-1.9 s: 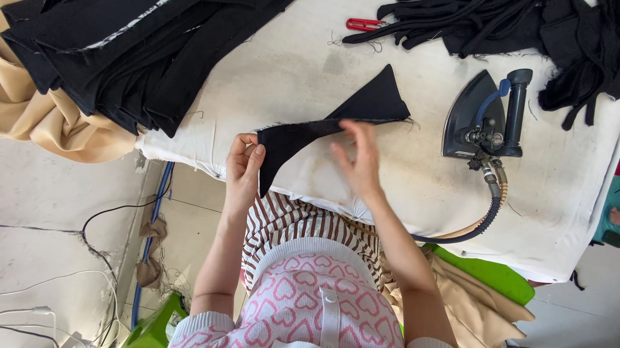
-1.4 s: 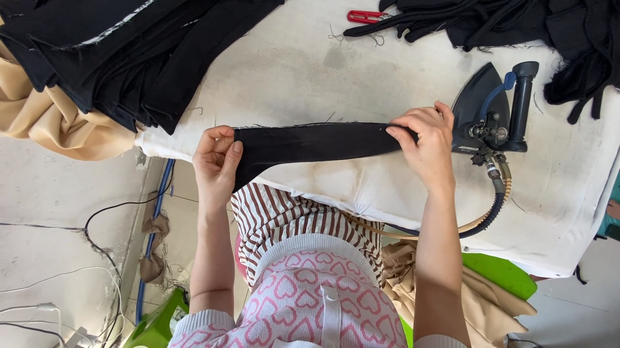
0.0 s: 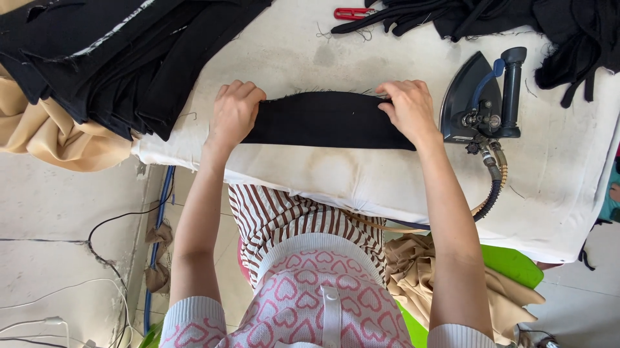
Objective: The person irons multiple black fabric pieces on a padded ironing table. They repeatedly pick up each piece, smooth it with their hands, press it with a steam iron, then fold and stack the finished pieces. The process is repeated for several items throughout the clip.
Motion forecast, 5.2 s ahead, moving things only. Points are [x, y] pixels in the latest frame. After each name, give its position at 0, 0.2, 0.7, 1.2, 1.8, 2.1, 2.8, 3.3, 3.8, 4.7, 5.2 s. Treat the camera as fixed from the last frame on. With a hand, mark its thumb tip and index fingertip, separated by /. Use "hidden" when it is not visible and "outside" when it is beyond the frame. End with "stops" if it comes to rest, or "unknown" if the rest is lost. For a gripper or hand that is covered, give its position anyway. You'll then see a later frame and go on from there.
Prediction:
steam iron: [481, 99] [481, 99] [481, 99] [481, 99] [481, 99] [481, 99] [473, 102] [413, 131] [386, 131] [370, 133] [284, 113]
black fabric strip: [327, 120] [324, 127] [319, 126] [320, 133] [316, 133] [315, 133] [316, 129] [315, 132] [317, 130] [301, 126] [307, 128]
left hand: [254, 103]/[262, 101] [251, 107]/[257, 113] [324, 121]/[330, 123] [324, 137]/[328, 134] [338, 137]/[343, 134] [351, 136]/[375, 122] [348, 135]/[376, 121] [348, 136]/[361, 123] [281, 121]/[287, 112] [233, 118]/[238, 116] [213, 124]/[232, 120]
right hand: [381, 107]/[380, 94] [383, 110]/[381, 108] [384, 120]/[382, 123] [392, 131]/[387, 128] [395, 141]/[389, 127] [393, 145]/[393, 129] [501, 72]/[493, 94] [414, 119]/[431, 127] [379, 122]/[397, 125] [366, 131]/[385, 129] [264, 118]/[291, 109]

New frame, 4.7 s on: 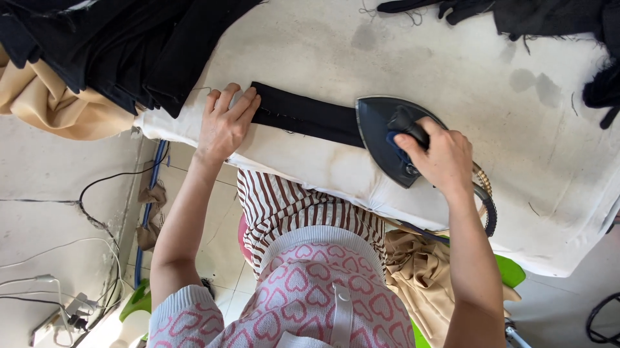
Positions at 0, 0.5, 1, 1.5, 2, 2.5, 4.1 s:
steam iron: [399, 135] [310, 104] [273, 92] [312, 111] [317, 108] [369, 131] [524, 128]
black fabric strip: [325, 118] [332, 121] [360, 122] [360, 122] [360, 122] [360, 122] hidden
left hand: [253, 102]/[257, 100] [229, 107]/[250, 103] [180, 153]/[203, 139] [180, 156]/[201, 145] [253, 150]/[281, 145] [262, 149]/[288, 146] unknown
right hand: [398, 135]/[417, 134] [290, 110]/[320, 101] [246, 93]/[280, 84] [293, 117]/[323, 112] [288, 103]/[324, 102] [352, 119]/[377, 124] [564, 88]/[560, 111]

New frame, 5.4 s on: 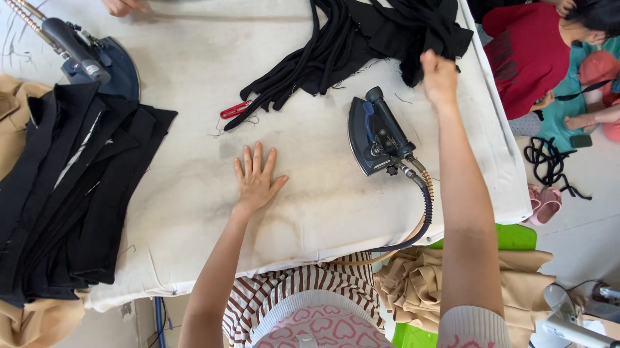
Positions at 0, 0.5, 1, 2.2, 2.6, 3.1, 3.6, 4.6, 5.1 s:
steam iron: [378, 133] [378, 133] [376, 133] [335, 125] [331, 122] [298, 147] [254, 177] [202, 237] [275, 196]
black fabric strip with white edge: [426, 50] [307, 130] [282, 162] [280, 167] stops
left hand: [288, 177]/[274, 151] [288, 177]/[256, 135] [236, 203]/[221, 187] [158, 248]/[150, 236] [157, 247]/[153, 237] [160, 247]/[155, 237] [163, 248]/[158, 237] [146, 270]/[138, 257] [146, 268]/[142, 255]
right hand: [427, 53]/[420, 64] [278, 124]/[267, 128] [356, 131]/[367, 124] [336, 99]/[355, 115] [326, 91]/[347, 98] [292, 134]/[315, 135] [242, 164]/[270, 157] [188, 240]/[212, 206] [263, 178]/[291, 169]

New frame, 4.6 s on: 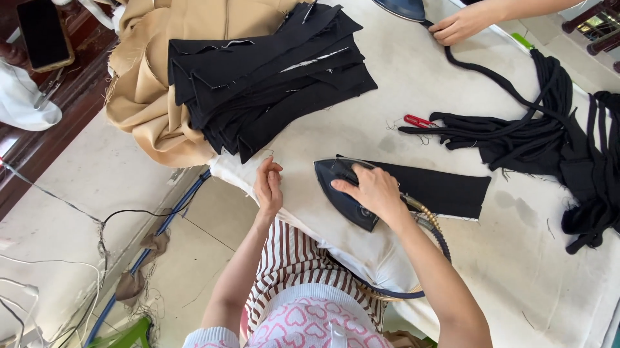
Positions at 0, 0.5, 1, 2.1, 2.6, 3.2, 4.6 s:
steam iron: [350, 191] [413, 209] [434, 222] [524, 247] [530, 246] stops
black fabric strip with white edge: [418, 188] [418, 188] [418, 188] [421, 192] [393, 192] [397, 203] [376, 246]
left hand: [269, 172]/[272, 159] [272, 171]/[277, 160] [275, 169]/[280, 160] [359, 198]/[361, 196] [339, 179]/[341, 178] [317, 178]/[320, 177] [365, 223]/[365, 205]
right hand: [334, 183]/[356, 173] [412, 189]/[430, 200] [448, 203]/[459, 216] [557, 223]/[582, 227] [435, 216]/[443, 201] [452, 222]/[461, 226] [367, 245]/[380, 205]

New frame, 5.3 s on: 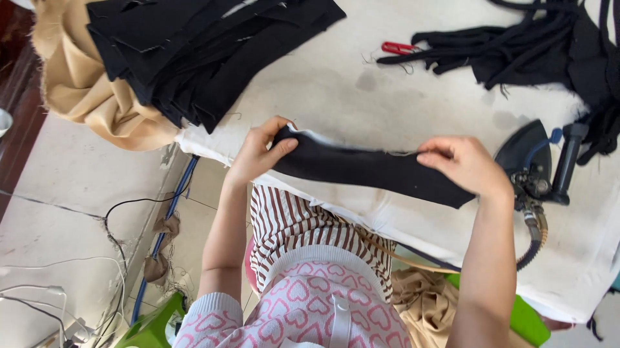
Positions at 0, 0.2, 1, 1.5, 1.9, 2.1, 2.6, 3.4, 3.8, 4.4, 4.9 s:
black fabric strip with white edge: [368, 169] [368, 141] [358, 145] [360, 143] [360, 144] [360, 143] [361, 143] [367, 147] stops
left hand: [297, 139]/[296, 127] [309, 123]/[301, 120] [300, 120]/[298, 123] [308, 132]/[303, 126] [306, 126]/[303, 124] [307, 123]/[303, 122] [309, 119]/[307, 117] [369, 162]/[382, 147] [376, 174]/[381, 151] [385, 174]/[390, 149] [382, 175]/[388, 149]
right hand: [420, 155]/[417, 151] [418, 132]/[419, 127] [424, 145]/[424, 142] [419, 149]/[422, 146] [418, 147]/[424, 145] [418, 145]/[425, 143] [417, 140]/[423, 138] [429, 159]/[424, 155] [430, 169]/[428, 159] [426, 178]/[428, 163] [428, 175]/[432, 160]

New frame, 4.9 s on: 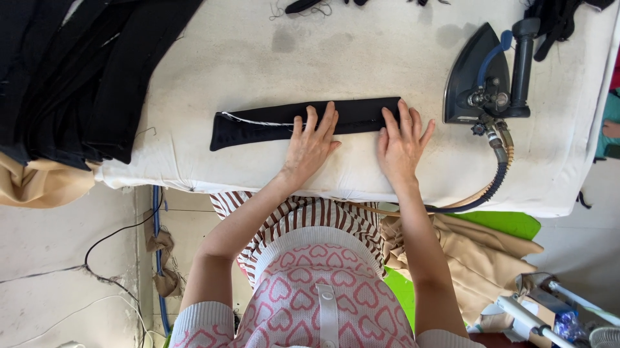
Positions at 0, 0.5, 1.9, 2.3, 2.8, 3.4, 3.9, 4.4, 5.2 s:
steam iron: [484, 77] [484, 77] [484, 77] [484, 77] [484, 77] [484, 77] [484, 77] [486, 77] [409, 111]
left hand: [338, 143]/[335, 114] [341, 139]/[335, 110] [339, 138]/[335, 110] [339, 138]/[337, 111] [339, 140]/[341, 115] [362, 136]/[356, 108] [375, 131]/[373, 102] [371, 132]/[374, 101] [288, 118]/[290, 113]
right hand: [385, 128]/[384, 110] [401, 99]/[403, 93] [394, 96]/[392, 94] [377, 109]/[388, 93] [372, 119]/[386, 100] [371, 123]/[386, 102] [378, 117]/[389, 101] [516, 49]/[523, 60] [411, 95]/[434, 111]

